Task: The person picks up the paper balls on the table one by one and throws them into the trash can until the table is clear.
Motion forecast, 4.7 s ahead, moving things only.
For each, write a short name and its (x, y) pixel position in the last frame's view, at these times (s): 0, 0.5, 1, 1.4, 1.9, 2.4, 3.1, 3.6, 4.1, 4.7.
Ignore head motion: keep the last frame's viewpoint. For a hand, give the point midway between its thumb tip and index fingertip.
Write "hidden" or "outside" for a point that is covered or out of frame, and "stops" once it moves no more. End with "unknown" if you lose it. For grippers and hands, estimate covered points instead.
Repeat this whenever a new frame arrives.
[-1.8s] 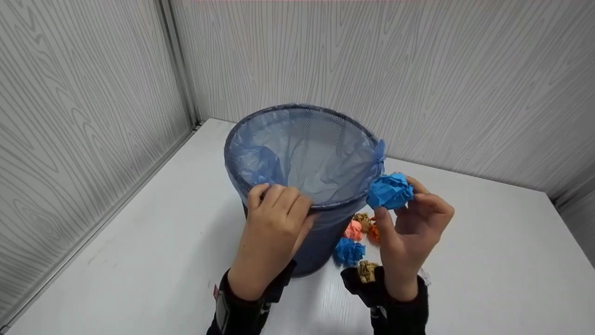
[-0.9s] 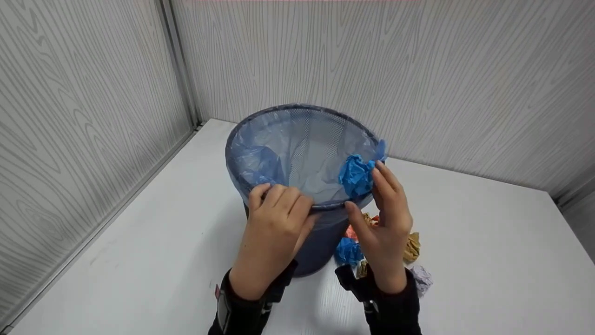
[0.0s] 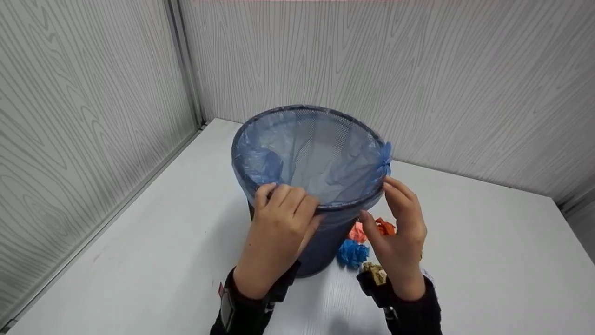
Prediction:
white paper ball: (422, 283) (422, 283) (422, 283) (422, 283) (418, 278) (417, 280) (416, 278) (419, 264) (433, 239) (460, 208)
right hand: (370, 194) (383, 208) (405, 226) (409, 250) (409, 274) (410, 280) (411, 275) (409, 261) (427, 238) (433, 206)

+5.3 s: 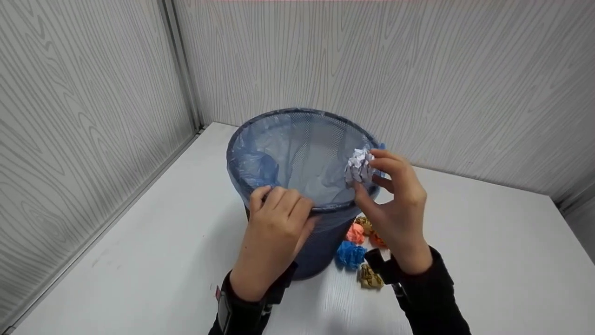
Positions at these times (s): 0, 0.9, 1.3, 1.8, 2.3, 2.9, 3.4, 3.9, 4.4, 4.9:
tan paper ball: (406, 250) (406, 250) (406, 250) (406, 250) (407, 248) (403, 251) (407, 247) (408, 226) (398, 209) (408, 205)
right hand: (362, 170) (376, 197) (382, 211) (403, 225) (399, 238) (395, 249) (400, 245) (402, 228) (396, 215) (403, 211)

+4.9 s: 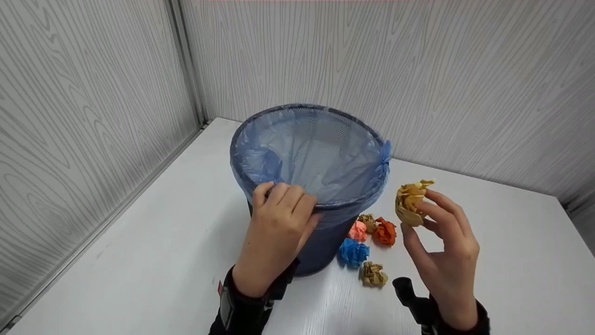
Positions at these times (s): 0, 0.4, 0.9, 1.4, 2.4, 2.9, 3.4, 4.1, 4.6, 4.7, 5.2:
tan paper ball: (412, 203) (378, 168) (337, 188) hidden hidden hidden hidden hidden hidden hidden hidden
blue paper ball: (353, 252) (353, 252) (353, 252) (353, 252) (353, 252) (353, 252) (350, 251) (355, 243) (375, 225) (380, 223) (407, 212)
right hand: (407, 209) (374, 180) (357, 178) (363, 188) (374, 224) (355, 239) (351, 248) (359, 242) (383, 228) (389, 225) (420, 216)

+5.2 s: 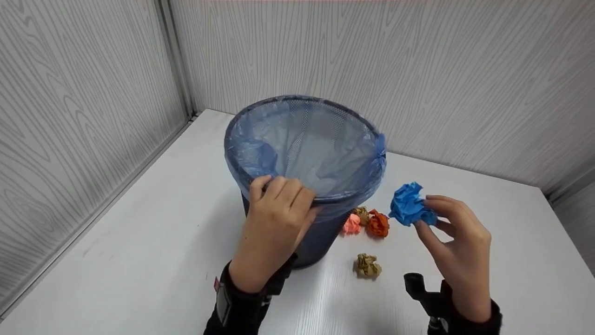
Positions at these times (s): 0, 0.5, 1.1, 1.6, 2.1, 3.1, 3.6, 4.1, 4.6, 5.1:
blue paper ball: (410, 205) (416, 208) (381, 168) (317, 188) hidden hidden hidden hidden hidden hidden
right hand: (416, 208) (424, 211) (386, 173) (360, 171) (364, 185) (394, 220) (368, 241) (357, 258) stops

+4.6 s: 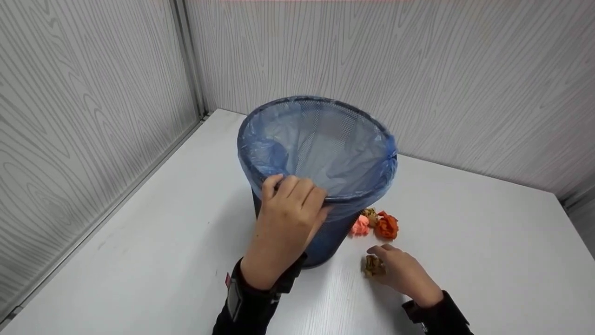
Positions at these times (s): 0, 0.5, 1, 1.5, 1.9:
olive-tan paper ball: (374, 266) (374, 264) (382, 248) (396, 215) (412, 208)
right hand: (366, 261) (367, 262) (372, 243) (389, 209) (403, 202)

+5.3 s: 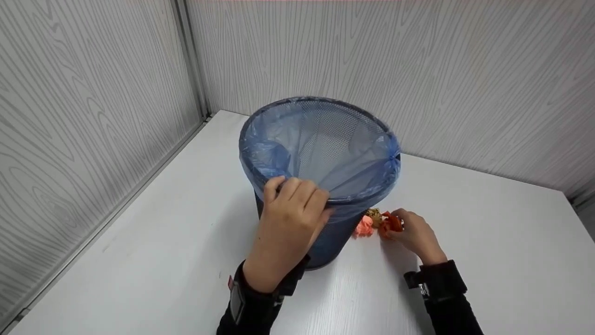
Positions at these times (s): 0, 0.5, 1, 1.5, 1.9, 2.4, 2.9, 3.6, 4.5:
orange paper ball: (390, 224) (390, 225) (401, 212) (403, 203) (411, 201) (434, 194) (385, 166) (319, 184) hidden
right hand: (385, 219) (385, 221) (396, 210) (402, 204) (411, 202) (436, 198) (387, 170) (382, 178) (372, 198)

